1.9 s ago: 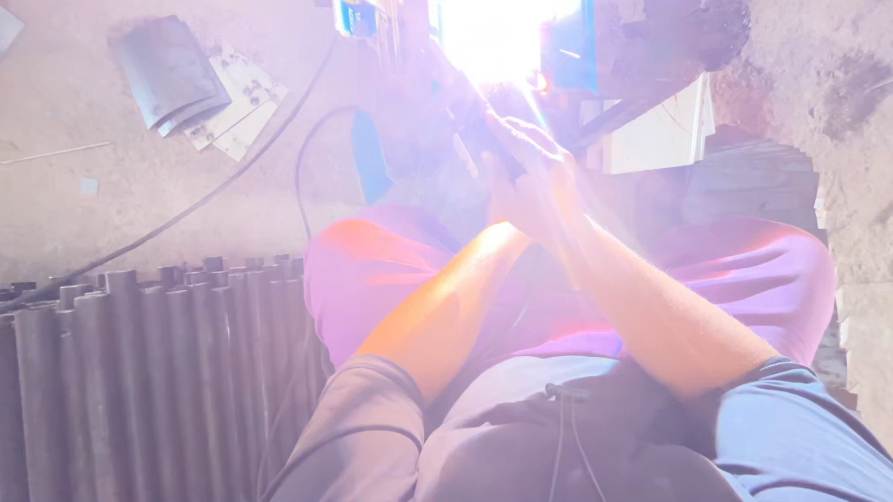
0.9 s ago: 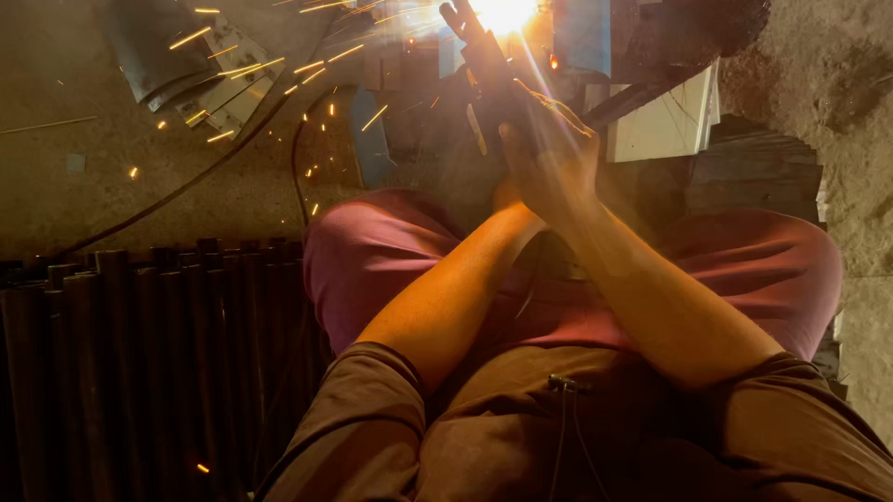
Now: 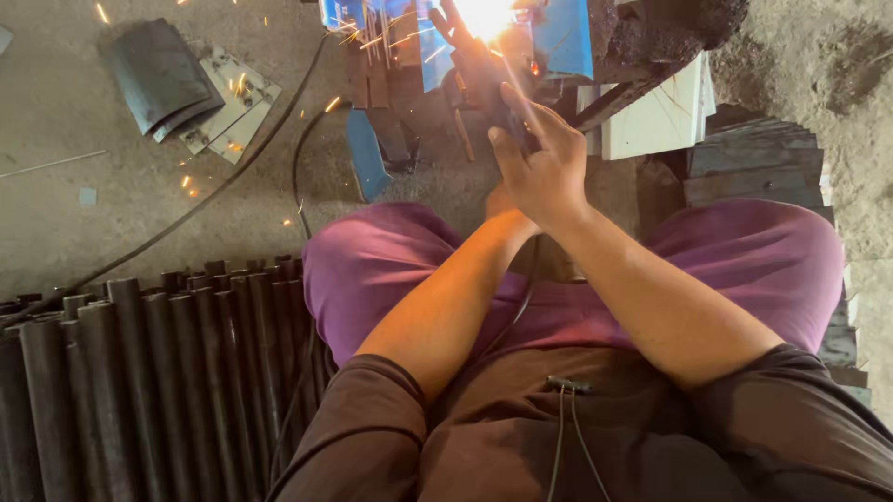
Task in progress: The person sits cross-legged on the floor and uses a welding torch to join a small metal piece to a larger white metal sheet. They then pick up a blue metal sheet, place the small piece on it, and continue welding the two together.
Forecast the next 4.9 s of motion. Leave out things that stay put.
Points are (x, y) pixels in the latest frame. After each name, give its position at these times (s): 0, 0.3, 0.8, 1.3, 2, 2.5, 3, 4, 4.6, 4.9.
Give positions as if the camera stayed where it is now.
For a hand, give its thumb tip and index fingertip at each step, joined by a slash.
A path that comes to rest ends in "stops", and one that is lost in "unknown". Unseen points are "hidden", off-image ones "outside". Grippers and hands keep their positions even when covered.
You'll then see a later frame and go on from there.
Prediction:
welding electrode holder: (486, 81) (489, 80) (491, 81) (495, 81) (479, 115) (484, 106) (490, 97) (491, 94) stops
left hand: (568, 186)/(559, 152) (568, 188)/(560, 157) (553, 159)/(564, 145) (562, 178)/(553, 143) (489, 166)/(496, 130) (526, 152)/(540, 140) (564, 180)/(567, 171) (514, 149)/(530, 130) (523, 151)/(542, 136) (563, 187)/(552, 162)
right hand: (498, 132)/(510, 88) (502, 133)/(512, 88) (504, 133)/(515, 87) (506, 133)/(519, 88) (501, 163)/(507, 122) (504, 156)/(509, 118) (509, 153)/(516, 108) (508, 148)/(517, 103) stops

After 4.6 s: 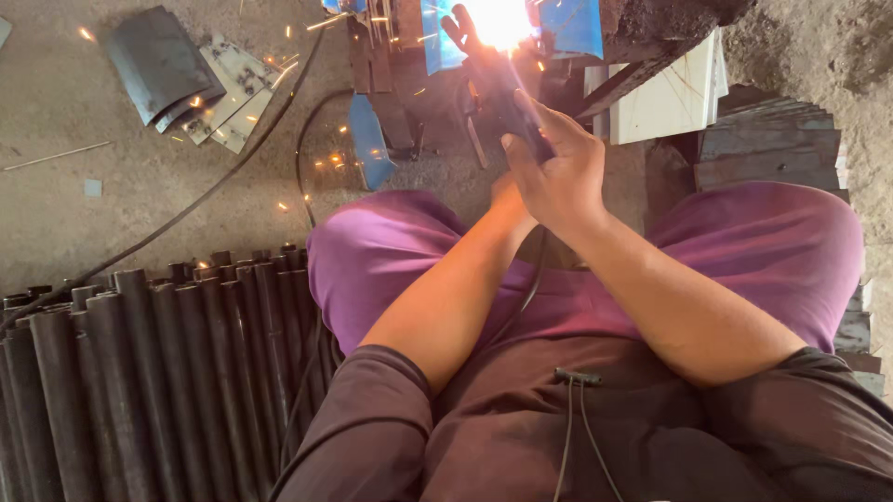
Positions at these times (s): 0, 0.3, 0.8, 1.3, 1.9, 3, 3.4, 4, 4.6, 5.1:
welding electrode holder: (495, 84) (496, 86) (511, 82) (652, 70) (621, 65) (622, 64) (625, 64) (618, 65) (615, 68) (631, 57)
left hand: (525, 143)/(545, 127) (567, 179)/(556, 153) (579, 185)/(571, 151) (549, 205)/(523, 180) (531, 205)/(506, 186) (524, 202)/(504, 179) (521, 204)/(498, 185) (523, 203)/(498, 184) (523, 201)/(499, 181) (507, 154)/(503, 160)
right hand: (509, 141)/(520, 90) (510, 141)/(522, 91) (523, 135)/(534, 91) (600, 112)/(658, 55) (570, 110)/(617, 50) (579, 106)/(613, 53) (579, 103)/(614, 50) (576, 108)/(611, 55) (576, 106)/(612, 51) (590, 86)/(635, 35)

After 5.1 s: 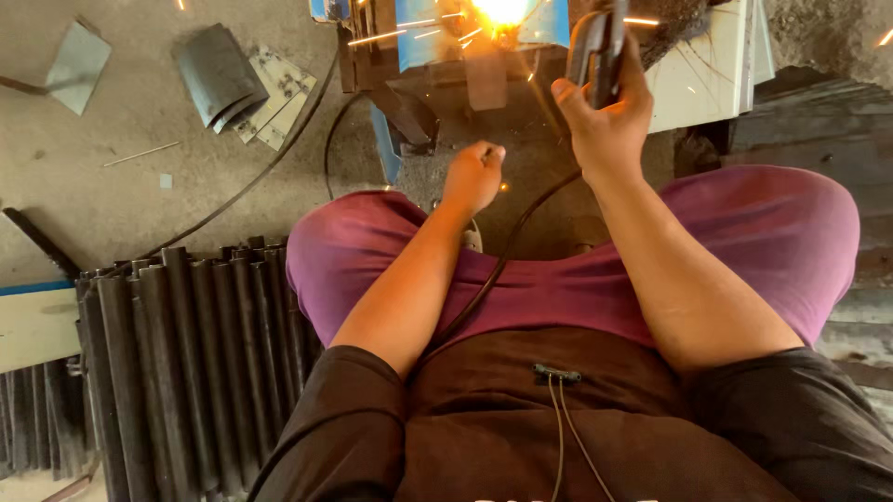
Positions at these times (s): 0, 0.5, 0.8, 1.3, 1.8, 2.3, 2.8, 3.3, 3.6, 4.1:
welding electrode holder: (603, 49) (638, 29) (646, 27) (603, 34) (587, 16) (562, 8) (568, 8) (572, 13) (557, 19) (571, 20)
blue metal sheet with welded bracket: (483, 24) (483, 24) (455, 23) (486, 8) (485, 14) outside stops
left hand: (501, 150)/(500, 155) (453, 119)/(490, 116) (433, 130)/(478, 135) (383, 92)/(412, 122) (378, 98)/(403, 128) (379, 90)/(402, 115) (384, 141)/(380, 147) (387, 121)/(384, 121) (401, 124)/(389, 118) (404, 124)/(395, 125)
right hand: (563, 80)/(606, 26) (594, 66)/(637, 1) (600, 74)/(643, 12) (579, 85)/(622, 22) (566, 68)/(609, 3) (545, 68)/(576, 10) (548, 67)/(577, 11) (546, 67)/(589, 4) (539, 87)/(583, 13) (548, 70)/(586, 8)

